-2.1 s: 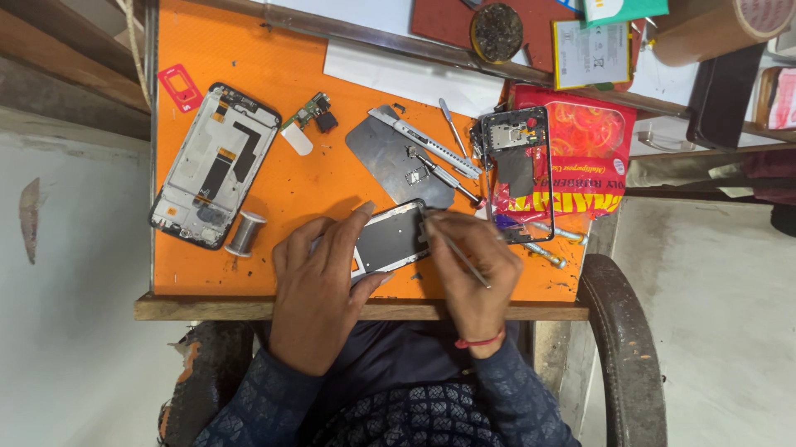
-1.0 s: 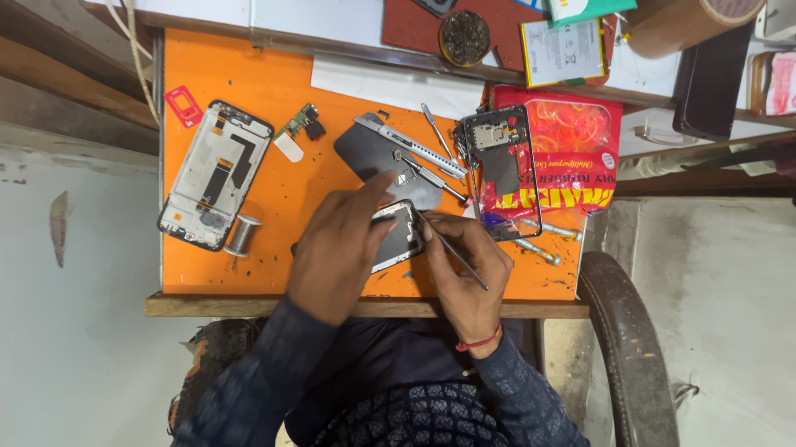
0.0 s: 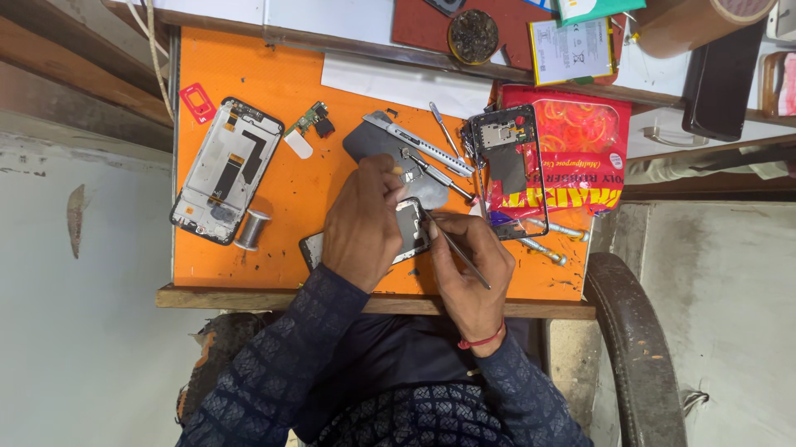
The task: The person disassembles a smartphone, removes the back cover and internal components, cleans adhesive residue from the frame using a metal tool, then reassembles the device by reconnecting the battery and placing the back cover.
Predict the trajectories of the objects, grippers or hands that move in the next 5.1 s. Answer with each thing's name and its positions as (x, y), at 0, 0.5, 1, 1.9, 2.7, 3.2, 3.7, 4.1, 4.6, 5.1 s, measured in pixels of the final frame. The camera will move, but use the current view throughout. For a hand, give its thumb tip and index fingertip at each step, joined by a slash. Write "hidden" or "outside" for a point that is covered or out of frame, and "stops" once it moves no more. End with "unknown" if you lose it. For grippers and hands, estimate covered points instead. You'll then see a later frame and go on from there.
phone frame with black and silver plate: (364, 240) (364, 240) (364, 240) (364, 240) (364, 240) (364, 240) (360, 251) (355, 260) (341, 240) (362, 227)
thin metal scraping tool: (456, 251) (443, 255) (340, 261) (328, 270) (344, 288) (348, 287) (354, 282) (460, 280) (500, 256) (485, 286)
left hand: (393, 195)/(390, 166) (267, 230)/(236, 190) (247, 265)/(235, 212) (246, 268)/(229, 209) (269, 260)/(246, 209) (266, 262)/(259, 217) (292, 266)/(280, 223) (318, 259)/(311, 216) (382, 290)/(356, 262) (420, 309)/(428, 271)
right hand: (434, 231)/(441, 224) (417, 240)/(421, 234) (316, 262)/(312, 249) (309, 272)/(298, 261) (327, 302)/(318, 293) (330, 297)/(321, 293) (336, 295)/(327, 286) (429, 282)/(429, 273) (473, 249)/(475, 242) (463, 286)/(458, 290)

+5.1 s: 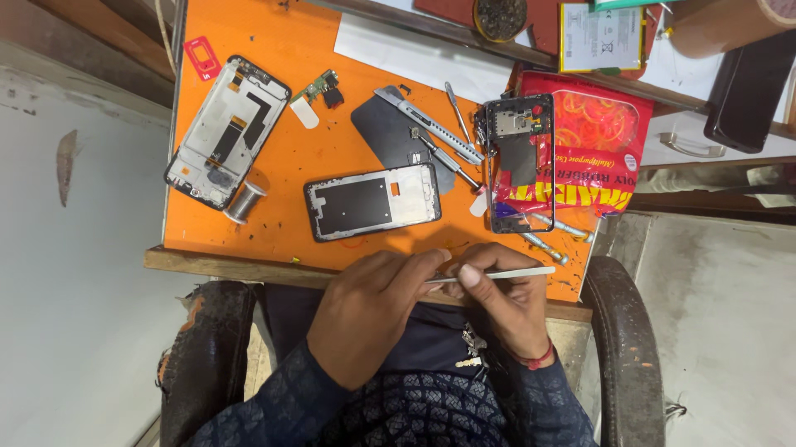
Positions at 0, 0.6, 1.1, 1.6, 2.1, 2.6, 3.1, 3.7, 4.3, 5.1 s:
phone frame with black and silver plate: (372, 201) (383, 191) (375, 190) (375, 207) (360, 208) (356, 208) (356, 207) (360, 206) stops
thin metal scraping tool: (490, 276) (479, 240) (467, 227) (458, 224) (446, 223) (439, 213) (444, 210) (437, 208) (444, 211) (451, 208)
left hand: (422, 291)/(434, 254) (420, 224)/(416, 152) (414, 223)/(401, 149) (411, 227)/(392, 153) (403, 228)/(385, 154) (401, 230)/(383, 153) (402, 227)/(381, 157) stops
right hand: (468, 273)/(462, 277) (457, 223)/(461, 210) (444, 210)/(455, 204) (437, 207)/(446, 199) (428, 206)/(435, 196) (422, 198)/(425, 190) (426, 198)/(428, 188) (417, 198)/(417, 189) (425, 193)/(431, 185) (426, 192)/(434, 187)

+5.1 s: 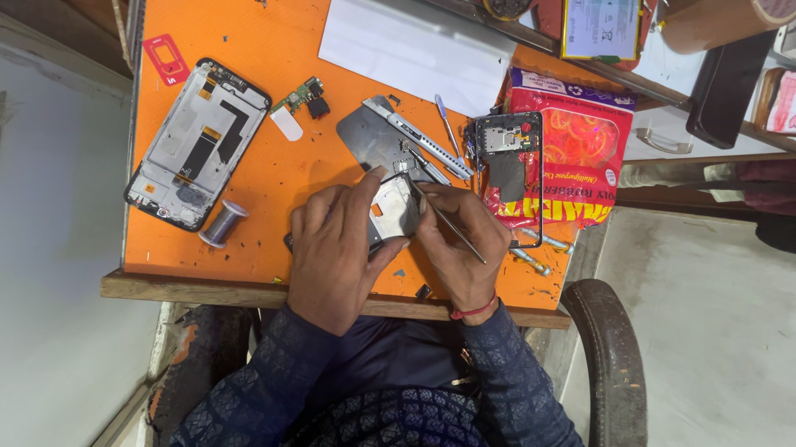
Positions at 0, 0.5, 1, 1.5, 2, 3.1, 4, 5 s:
thin metal scraping tool: (449, 223) (454, 212) (456, 220) (462, 251) (452, 233) (453, 244) (461, 262) (459, 256)
left hand: (403, 244)/(376, 172) (404, 244)/(381, 175) (404, 245)/(376, 169) (384, 251)/(402, 208) (382, 228)/(350, 154) (396, 244)/(373, 174) stops
right hand: (423, 206)/(431, 201) (430, 204)/(432, 198) (428, 207)/(433, 202) (427, 249)/(436, 245) (434, 221)/(434, 212) (433, 226)/(433, 215) (441, 241)/(441, 230) (441, 240)/(438, 225)

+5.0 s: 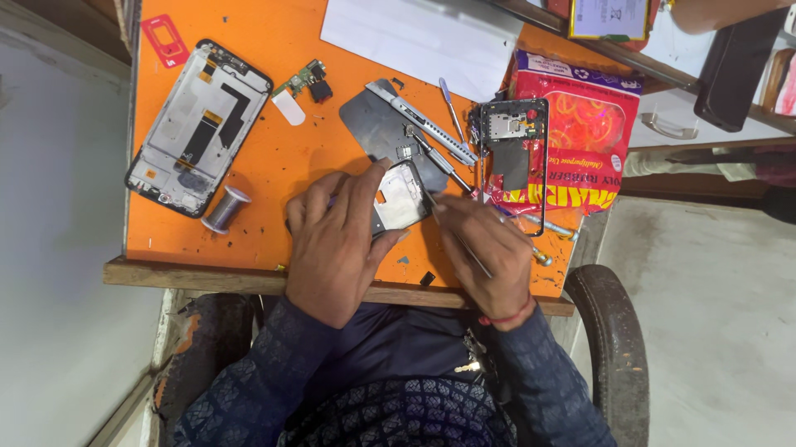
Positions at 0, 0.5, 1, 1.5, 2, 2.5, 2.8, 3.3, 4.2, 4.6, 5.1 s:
thin metal scraping tool: (464, 243) (462, 257) (464, 261) (466, 259) (473, 255) (474, 252) (472, 260) (465, 267) (469, 263) (474, 257) (476, 259)
left hand: (403, 233)/(382, 162) (404, 234)/(383, 163) (406, 234)/(386, 164) (405, 234)/(384, 164) (405, 235)/(385, 164) (405, 234)/(387, 164) (406, 235)/(398, 171) (410, 235)/(406, 175) stops
right hand: (446, 228)/(443, 213) (446, 237)/(443, 224) (454, 246)/(444, 229) (447, 241)/(446, 227) (453, 238)/(452, 225) (455, 240)/(455, 228) (453, 246)/(455, 236) (449, 249)/(455, 240) (453, 244)/(460, 239) stops

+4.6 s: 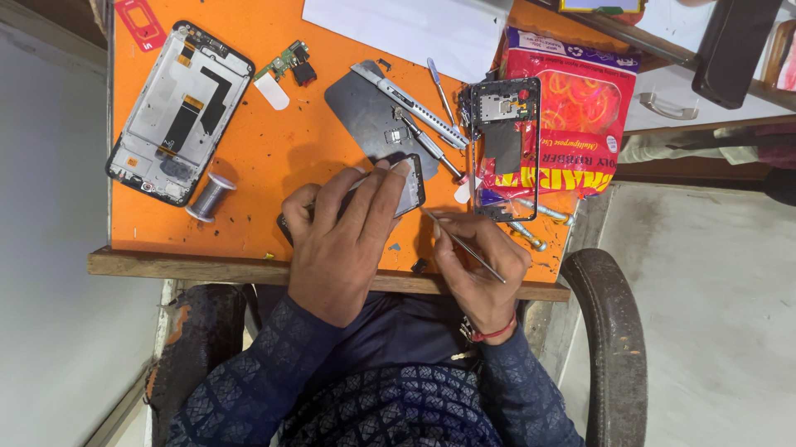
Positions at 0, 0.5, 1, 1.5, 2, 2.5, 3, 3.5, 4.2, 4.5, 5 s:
thin metal scraping tool: (464, 245) (466, 246) (472, 242) (471, 253) (497, 247) (479, 243) (466, 247) (446, 254) (460, 246) (457, 247) (438, 264)
left hand: (395, 217)/(396, 163) (400, 218)/(395, 163) (401, 222)/(392, 162) (404, 230)/(382, 155) (398, 241)/(419, 206) (396, 231)/(395, 164) (387, 229)/(388, 155) (373, 224)/(401, 161) (373, 225)/(400, 159) (370, 223)/(394, 153) (363, 226)/(383, 155)
right hand: (442, 234)/(446, 225) (445, 230)/(450, 222) (448, 230)/(452, 223) (449, 239)/(456, 229) (467, 240)/(472, 234) (455, 231)/(460, 223) (447, 235)/(448, 224) (432, 241)/(432, 235) (445, 234)/(446, 222) (442, 238)/(444, 224) (424, 249)/(425, 238)

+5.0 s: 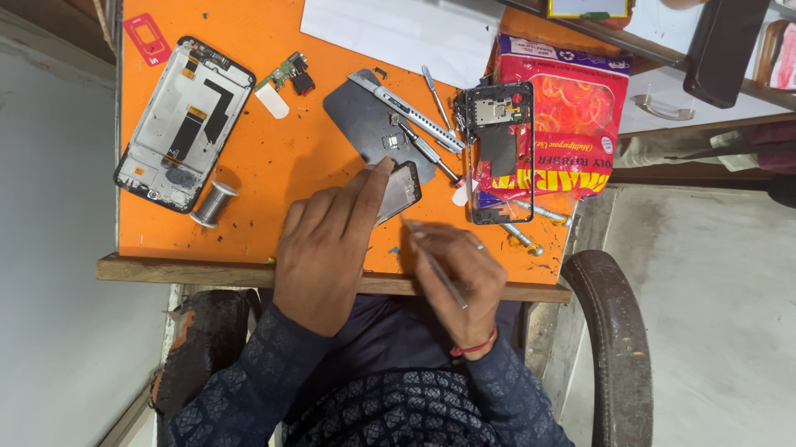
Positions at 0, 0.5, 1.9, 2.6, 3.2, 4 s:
thin metal scraping tool: (435, 264) (441, 260) (451, 258) (460, 260) (489, 258) (491, 254)
left hand: (361, 227)/(380, 158) (361, 227)/(381, 155) (380, 221)/(374, 150) (387, 208)/(392, 189) (406, 240)/(433, 221) (352, 251)/(343, 153)
right hand: (422, 250)/(423, 239) (421, 247)/(422, 238) (438, 242)/(445, 235) (440, 240)/(447, 236) (471, 234)/(480, 228) (483, 232)/(479, 226)

